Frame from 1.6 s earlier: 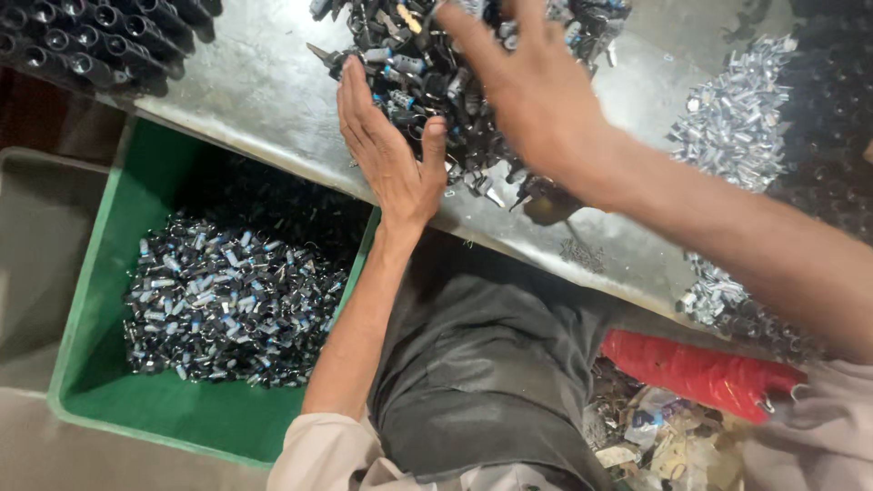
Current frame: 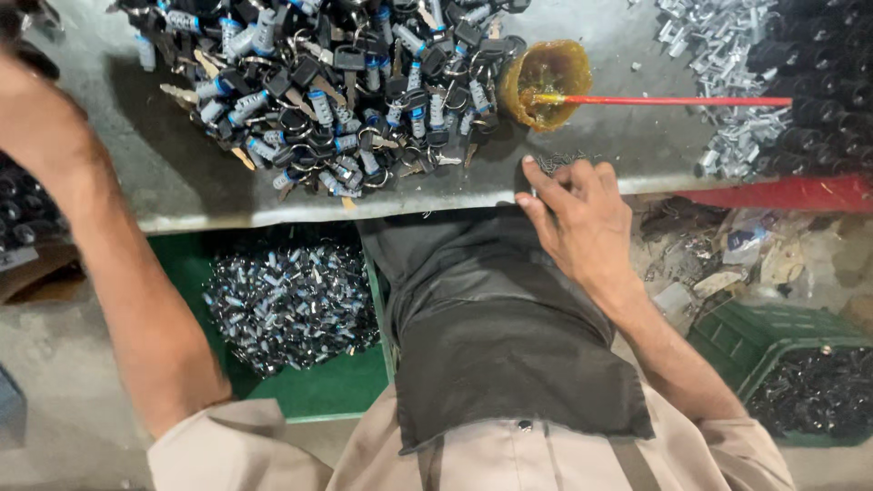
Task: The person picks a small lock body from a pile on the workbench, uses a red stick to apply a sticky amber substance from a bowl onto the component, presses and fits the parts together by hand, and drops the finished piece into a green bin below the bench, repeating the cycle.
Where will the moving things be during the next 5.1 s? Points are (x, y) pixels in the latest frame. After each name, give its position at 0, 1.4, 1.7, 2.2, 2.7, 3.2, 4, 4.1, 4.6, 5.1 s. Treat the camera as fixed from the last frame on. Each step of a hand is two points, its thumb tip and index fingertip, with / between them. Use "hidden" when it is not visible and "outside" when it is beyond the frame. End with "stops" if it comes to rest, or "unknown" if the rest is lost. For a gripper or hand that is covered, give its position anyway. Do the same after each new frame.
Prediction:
red stick: (662, 100) (662, 100) (662, 100) (693, 104) (671, 108) stops
grey lock body with key: hidden (504, 223) (514, 227) (514, 136) (466, 274) hidden hidden hidden hidden hidden
grey lock body with key: hidden hidden hidden hidden hidden hidden (472, 205) (495, 213) (513, 216) (530, 234)
left hand: outside (496, 237)/(502, 215) (501, 236)/(520, 215) (492, 149)/(513, 137) (462, 278)/(475, 258) (446, 125)/(418, 123) (467, 199)/(488, 192) (489, 219)/(503, 201) (500, 227)/(516, 209) (512, 234)/(535, 218)
right hand: (520, 203)/(526, 166) (517, 231)/(525, 221) (523, 239)/(539, 220) (711, 106)/(713, 100) (601, 187)/(595, 159) (521, 214)/(504, 167) (536, 213)/(541, 204) (528, 219)/(538, 206) (533, 230)/(538, 217) (545, 232)/(572, 179)

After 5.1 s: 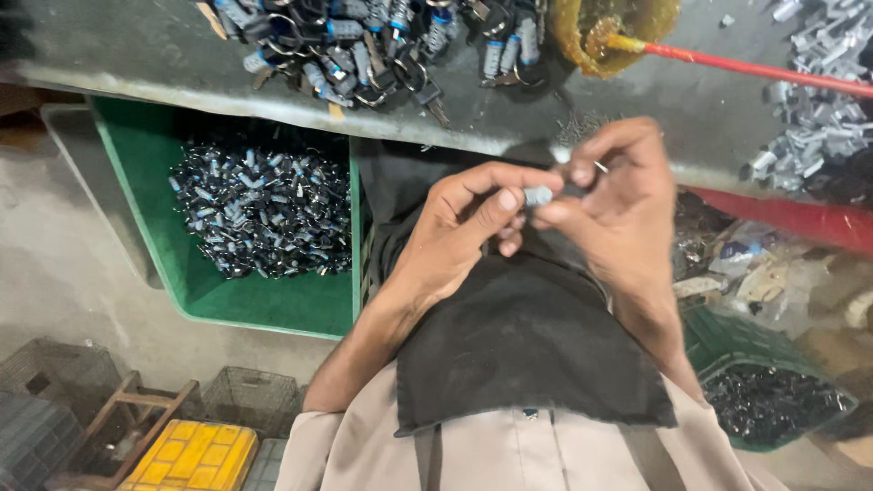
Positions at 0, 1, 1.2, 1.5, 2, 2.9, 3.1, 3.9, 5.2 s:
red stick: (757, 70) (757, 70) (757, 70) (757, 70) (757, 70) (757, 70) (757, 70) (784, 94) (754, 76)
grey lock body with key: (535, 198) (455, 208) hidden hidden hidden hidden hidden hidden hidden
grey lock body with key: hidden hidden hidden hidden (473, 141) (516, 137) (529, 144) (554, 79) hidden
grey lock body with key: hidden hidden hidden hidden (451, 79) (451, 79) (451, 79) (451, 79) (473, 95)
left hand: (515, 193)/(546, 181) (454, 211)/(460, 195) (383, 211)/(365, 199) (544, 62)/(513, 31) (482, 160)/(477, 144) (524, 149)/(548, 122) (520, 159)/(538, 138) (524, 92)/(546, 83) (460, 114)/(455, 92)
right hand: (552, 200)/(602, 145) (630, 142)/(640, 111) (554, 150)/(564, 98) (544, 172)/(547, 113) (543, 181)/(556, 168) (548, 157)/(565, 148) (544, 161)/(558, 154) (759, 89)/(770, 87) (525, 169)/(530, 120)

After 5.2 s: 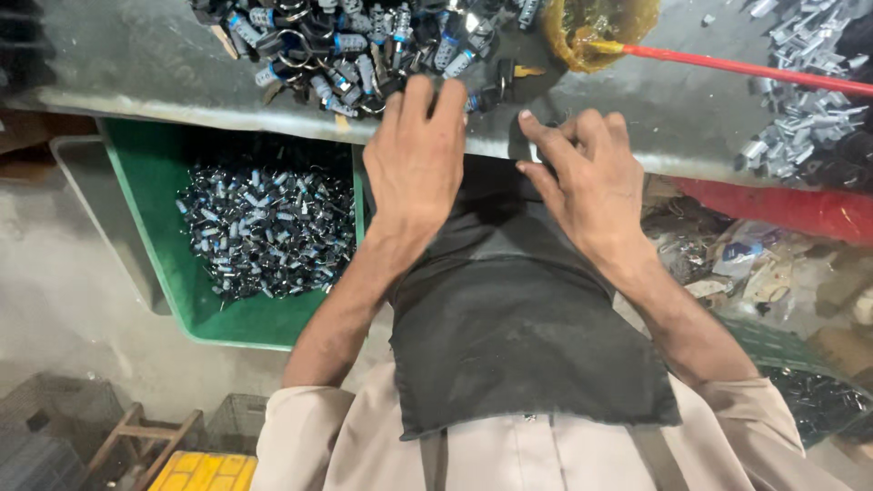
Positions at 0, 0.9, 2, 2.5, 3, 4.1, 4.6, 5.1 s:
red stick: (743, 70) (743, 70) (753, 31) (732, 52) stops
grey lock body with key: (471, 102) (522, 172) (548, 91) hidden hidden hidden hidden hidden
grey lock body with key: (460, 63) (460, 63) (460, 63) (460, 63) (484, 72) (507, 172) (534, 118) (533, 158)
left hand: (458, 122)/(453, 100) (507, 186)/(531, 171) (515, 99)/(540, 97) (382, 197)/(369, 182) (457, 96)/(464, 73) (530, 179)/(520, 177) (536, 121)/(527, 110) (518, 175)/(529, 151)
right hand: (524, 172)/(527, 124) (532, 185)/(550, 181) (755, 50)/(751, 46) (562, 158)/(569, 127) (540, 174)/(536, 158) (541, 196)/(549, 178) (564, 160)/(575, 154) (537, 178)/(552, 170)

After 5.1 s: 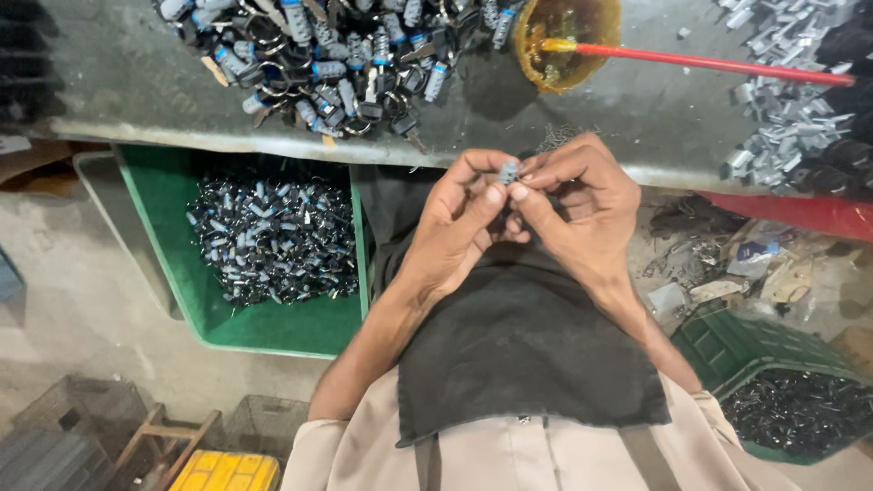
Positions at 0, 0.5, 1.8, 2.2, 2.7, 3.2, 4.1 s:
grey lock body with key: (435, 82) (435, 82) (435, 82) (423, 106) (514, 178) stops
left hand: (500, 188)/(512, 163) (504, 192)/(519, 172) (403, 177)/(380, 165) (426, 123)/(401, 113) (501, 196)/(514, 174) (499, 187)/(515, 171) (500, 188)/(518, 168)
right hand: (521, 189)/(534, 181) (526, 192)/(544, 184) (508, 165)/(505, 123) (517, 181)/(509, 162) (530, 190)/(546, 180) stops

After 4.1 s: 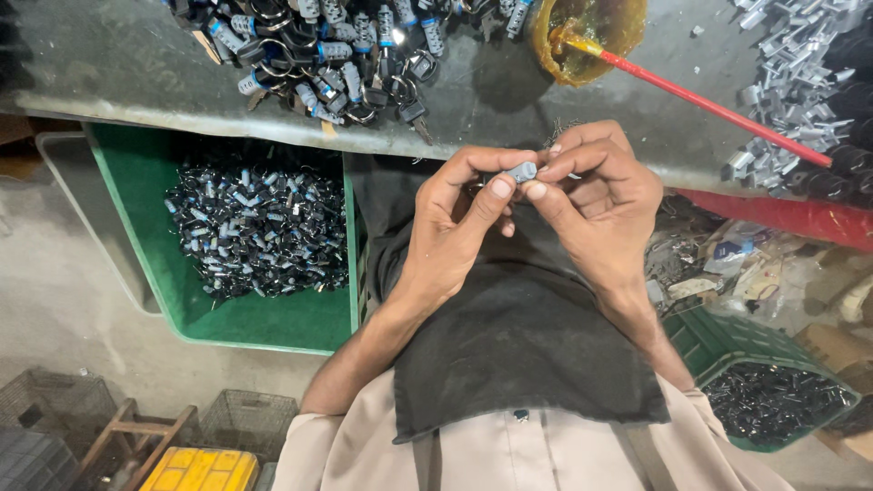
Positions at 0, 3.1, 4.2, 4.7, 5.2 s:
red stick: (698, 101) (698, 101) (698, 101) (753, 59) (754, 72)
grey lock body with key: hidden hidden (504, 191) (545, 98) (545, 94)
right hand: (534, 188)/(549, 176) (517, 169)/(518, 157) (519, 205)/(534, 188) (737, 75)/(754, 52) (740, 83)/(738, 70)

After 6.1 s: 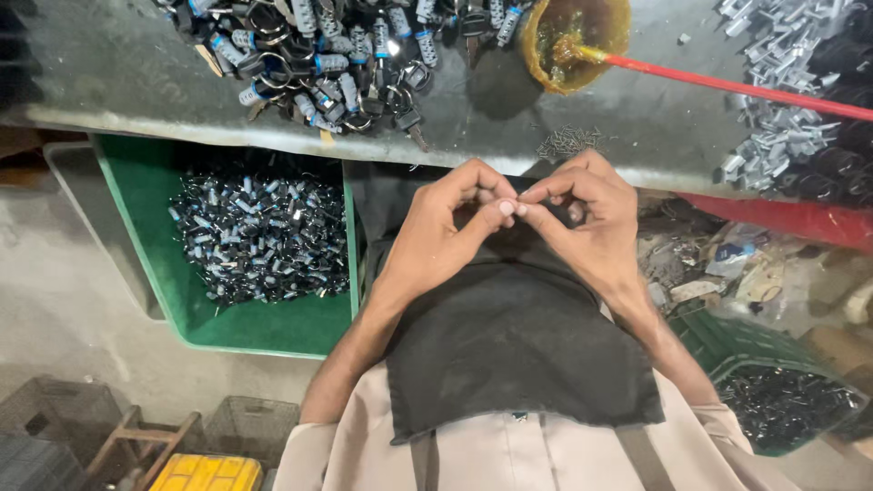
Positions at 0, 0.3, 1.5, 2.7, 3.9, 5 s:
grey lock body with key: hidden hidden hidden hidden (490, 173) (495, 190)
left hand: (504, 204)/(506, 199) (496, 198)/(500, 202) (497, 135)/(484, 120) (446, 27)/outside (497, 183)/(504, 136) (482, 205)/(501, 182)
right hand: (522, 207)/(533, 195) (512, 208)/(522, 196) (532, 173)/(551, 169) (535, 198)/(547, 199) (507, 199)/(514, 190) (513, 206)/(525, 194)

